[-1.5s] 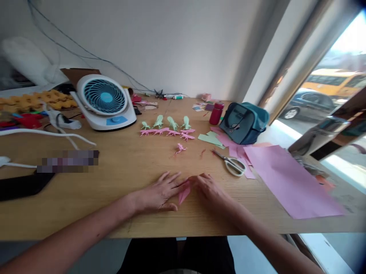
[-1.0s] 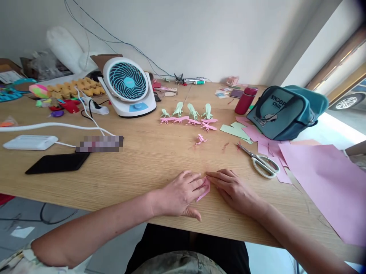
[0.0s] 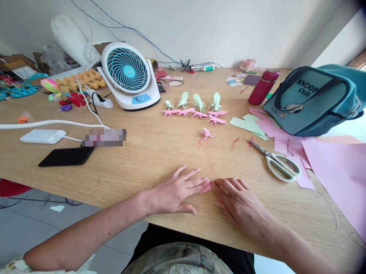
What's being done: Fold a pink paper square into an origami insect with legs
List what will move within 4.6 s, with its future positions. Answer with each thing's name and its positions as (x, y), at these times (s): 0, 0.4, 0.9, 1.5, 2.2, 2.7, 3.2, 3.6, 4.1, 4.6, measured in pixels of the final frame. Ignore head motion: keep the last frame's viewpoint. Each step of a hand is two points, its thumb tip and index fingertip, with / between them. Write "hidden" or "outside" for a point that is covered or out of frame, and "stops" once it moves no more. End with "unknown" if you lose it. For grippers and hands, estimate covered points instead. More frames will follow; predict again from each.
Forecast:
left hand: (200, 217)/(211, 184) (197, 221)/(210, 186) (191, 226)/(200, 186) (204, 195)/(208, 190) (205, 195)/(206, 191) (210, 188)/(210, 185) (212, 182)/(212, 181) (211, 182)/(212, 180) (206, 181)/(207, 180) (212, 186)/(212, 183)
right hand: (217, 199)/(208, 185) (214, 208)/(205, 186) (212, 212)/(206, 187) (211, 211)/(206, 191) (211, 195)/(206, 195) (215, 189)/(211, 188) (216, 183)/(212, 181) (217, 184)/(214, 188) (223, 186)/(218, 185) (222, 190)/(216, 187)

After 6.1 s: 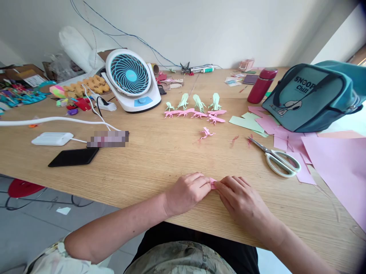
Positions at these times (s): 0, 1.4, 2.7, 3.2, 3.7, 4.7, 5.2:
right hand: (219, 189)/(217, 192) (223, 198)/(210, 190) (223, 190)/(223, 196) (224, 191)/(221, 197) (220, 190)/(218, 195) (226, 191)/(222, 192) (225, 191)/(222, 193)

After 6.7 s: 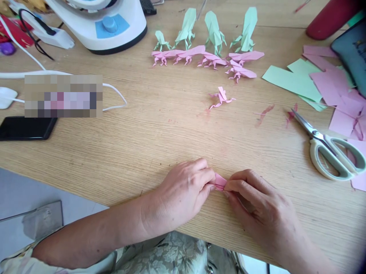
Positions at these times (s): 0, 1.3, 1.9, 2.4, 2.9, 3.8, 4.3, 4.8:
left hand: (213, 183)/(221, 187) (212, 183)/(211, 184) (215, 189)/(219, 186) (205, 203)/(224, 187) (207, 200)/(225, 189) (212, 212)/(228, 186) (208, 227)/(226, 186) (213, 237)/(227, 186)
right hand: (232, 190)/(223, 193) (249, 211)/(226, 195) (247, 207)/(229, 193) (248, 211)/(229, 197) (258, 215)/(232, 193) (250, 194)/(237, 191) (236, 187)/(233, 193) (242, 191)/(240, 198)

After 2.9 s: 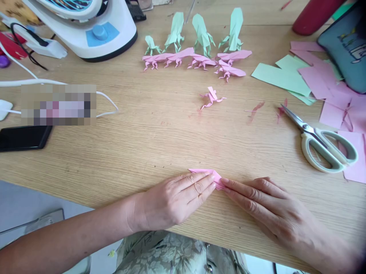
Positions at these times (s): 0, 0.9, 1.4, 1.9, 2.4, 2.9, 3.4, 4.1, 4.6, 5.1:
left hand: (200, 200)/(218, 188) (207, 212)/(222, 185) (205, 227)/(220, 185) (211, 237)/(221, 185) (217, 244)/(226, 188) (219, 245)/(228, 187) (214, 251)/(219, 185) (212, 248)/(219, 185) (211, 245)/(218, 185) (201, 235)/(214, 188)
right hand: (252, 212)/(225, 191) (243, 191)/(231, 189) (230, 185)/(227, 191) (235, 189)/(234, 196) (248, 198)/(240, 197) (246, 203)/(232, 194) (245, 211)/(228, 195) (235, 212)/(217, 191) (233, 213)/(216, 190) (235, 209)/(215, 192)

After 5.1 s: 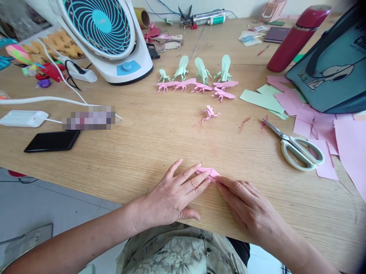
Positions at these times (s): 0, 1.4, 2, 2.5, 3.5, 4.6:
left hand: (203, 221)/(212, 181) (206, 221)/(212, 178) (202, 219)/(208, 175) (201, 205)/(209, 178) (195, 211)/(206, 177) (195, 211)/(204, 175)

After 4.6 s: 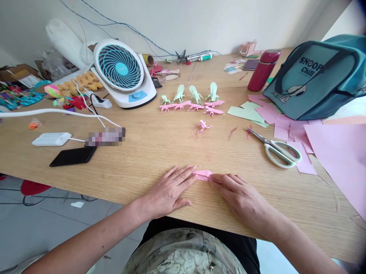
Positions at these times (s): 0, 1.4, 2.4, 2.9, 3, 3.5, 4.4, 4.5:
partly folded pink origami paper: (203, 176) (215, 176) (216, 171) (211, 175) (211, 176) (212, 181) stops
left hand: (194, 208)/(200, 176) (223, 177)/(214, 181) (227, 174)/(212, 177) (221, 175)/(208, 176) (222, 175)/(210, 175) (209, 178)/(212, 175) (210, 179)/(212, 181) (208, 182)/(214, 183)
right hand: (223, 194)/(204, 183) (220, 176)/(220, 177) (216, 177)/(217, 182) (214, 179)/(215, 184) (214, 178)/(216, 183) (216, 182)/(217, 188) (215, 188)/(208, 189) (214, 188)/(210, 191)

